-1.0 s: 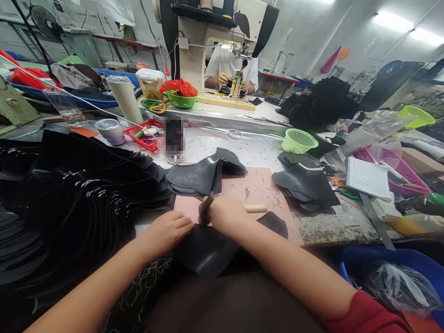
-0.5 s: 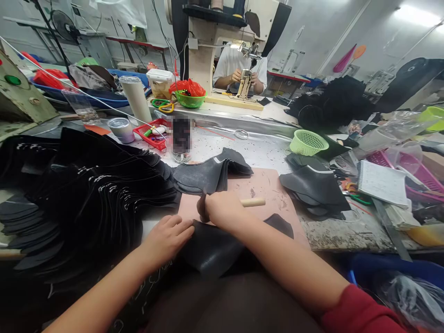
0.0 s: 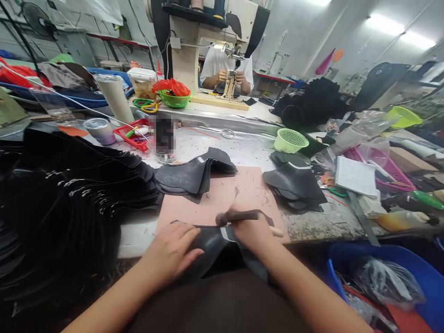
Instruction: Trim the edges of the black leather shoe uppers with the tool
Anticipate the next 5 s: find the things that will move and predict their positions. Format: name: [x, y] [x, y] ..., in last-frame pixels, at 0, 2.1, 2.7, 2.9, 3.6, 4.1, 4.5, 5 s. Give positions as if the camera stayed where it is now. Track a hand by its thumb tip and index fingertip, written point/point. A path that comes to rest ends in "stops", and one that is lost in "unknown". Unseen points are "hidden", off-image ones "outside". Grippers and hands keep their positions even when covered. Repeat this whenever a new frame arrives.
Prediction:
wooden-handled hammer: hidden [332, 241] [292, 208] [293, 208] [294, 205] [292, 208] [295, 211] [289, 215]
black leather shoe upper: [221, 246] [200, 161] stops
black leather shoe upper: [296, 177] [249, 224] [243, 240] [243, 238] [244, 238] [246, 237] [245, 237] [241, 238]
left hand: [201, 249]/[202, 233] [239, 204]/[243, 206] [258, 211]/[258, 208] [257, 210]/[261, 208] [259, 210]/[260, 212] [257, 211]/[258, 214] [254, 214]/[255, 218] [245, 219]/[248, 221]

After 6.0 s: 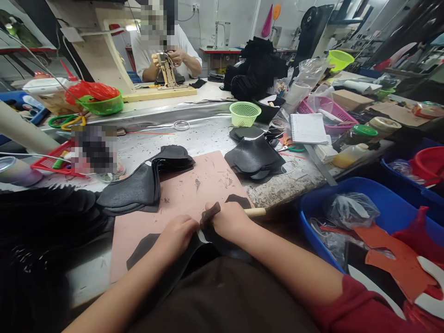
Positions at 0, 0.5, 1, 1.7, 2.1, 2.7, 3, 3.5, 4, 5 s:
wooden-handled hammer: [229, 214] [224, 215] [219, 213] [206, 220] [193, 223] [178, 228] [171, 227] [164, 227] [205, 211] [261, 190]
black leather shoe upper: [204, 242] [201, 244] [198, 245] [189, 255] [181, 260] [178, 265] [182, 264] [182, 264] [199, 235] [143, 167]
left hand: [192, 227]/[198, 231] [187, 231]/[193, 234] [178, 235]/[188, 237] [164, 242]/[174, 244] [153, 244]/[164, 248] [140, 250]/[154, 251] [133, 269]/[146, 262] [136, 270]/[143, 263] [184, 224]/[191, 227] [230, 149]/[226, 146]
right hand: [214, 215]/[211, 215] [208, 215]/[205, 215] [203, 216]/[199, 216] [190, 230]/[188, 232] [178, 232]/[174, 230] [161, 238]/[161, 236] [154, 237]/[153, 237] [147, 236]/[147, 234] unknown

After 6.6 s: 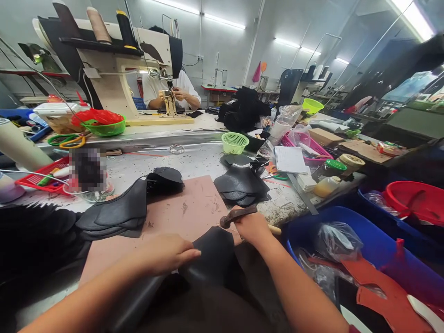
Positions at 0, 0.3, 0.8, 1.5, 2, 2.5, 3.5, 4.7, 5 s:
wooden-handled hammer: [246, 219] [238, 224] [236, 220] [238, 223] [231, 231] [223, 236] [211, 247] [200, 250] [191, 257]
black leather shoe upper: [194, 266] [199, 266] [201, 265] [199, 266] [195, 271] [190, 275] [180, 287] [171, 292] [165, 295]
left hand: [198, 252]/[187, 264] [206, 237]/[209, 232] [206, 235]/[212, 237] [201, 239]/[207, 240] [193, 246]/[199, 249] [183, 253]/[192, 256] [170, 266]/[178, 271] [148, 274]/[157, 280] [140, 276]/[151, 282]
right hand: [238, 218]/[234, 216] [227, 222]/[224, 223] [223, 217]/[220, 218] [225, 224]/[223, 227] [218, 234]/[214, 234] [210, 238]/[205, 235] [194, 249]/[193, 250] [185, 257]/[182, 258] [176, 268]/[172, 267]

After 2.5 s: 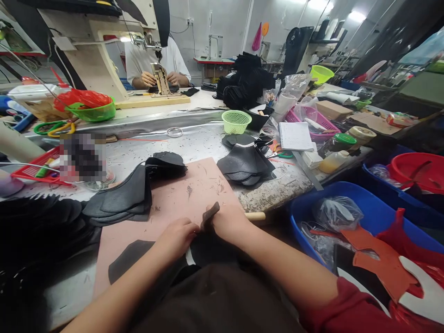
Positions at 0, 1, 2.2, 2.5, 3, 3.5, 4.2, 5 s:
wooden-handled hammer: [228, 216] [217, 226] [207, 229] [198, 236] [180, 240] [169, 242] [154, 236] [208, 197]
black leather shoe upper: [198, 252] [190, 263] [181, 268] [175, 271] [166, 280] [155, 286] [163, 281] [184, 255]
left hand: [190, 233]/[199, 235] [178, 245]/[187, 249] [158, 254]/[168, 258] [151, 256]/[162, 260] [138, 261]/[149, 265] [124, 265]/[136, 268] [98, 293]/[124, 280] [165, 255]/[179, 252]
right hand: [215, 218]/[210, 215] [201, 229]/[199, 230] [193, 236]/[189, 237] [184, 246]/[181, 246] [165, 248]/[162, 246] [153, 251]/[152, 251] [131, 252]/[132, 252] [199, 200]/[197, 202]

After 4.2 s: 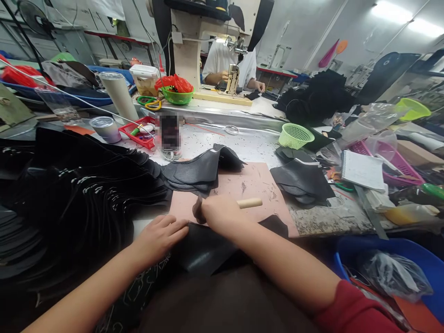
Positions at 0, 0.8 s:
wooden-handled hammer: [221, 207] [269, 192]
black leather shoe upper: [219, 247] [252, 232]
left hand: [172, 232]/[188, 232] [237, 225]/[245, 228]
right hand: [202, 211]/[201, 213] [261, 192]/[255, 194]

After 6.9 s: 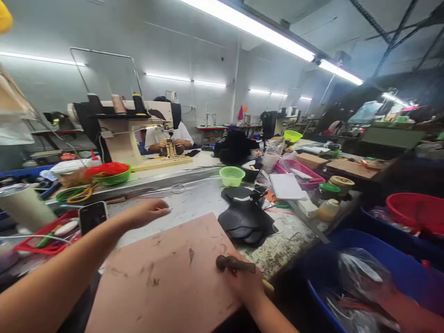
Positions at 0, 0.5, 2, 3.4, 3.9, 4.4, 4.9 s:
wooden-handled hammer: [241, 269] [239, 268] [263, 272] [243, 260] [243, 259] [241, 262] [238, 274]
black leather shoe upper: [244, 213] [247, 211] [200, 263] outside outside outside outside
left hand: [169, 210]/[167, 210] [248, 193]/[243, 191] [200, 273]/[195, 280] [216, 295]/[221, 299] [216, 282]/[219, 284] [211, 290]/[215, 292] [202, 302]/[209, 307]
right hand: [231, 266]/[225, 258] [230, 262]/[227, 257] [252, 266]/[248, 265] [229, 265]/[228, 269] [232, 257]/[229, 257] [229, 263]/[225, 265] [224, 276]/[221, 278]

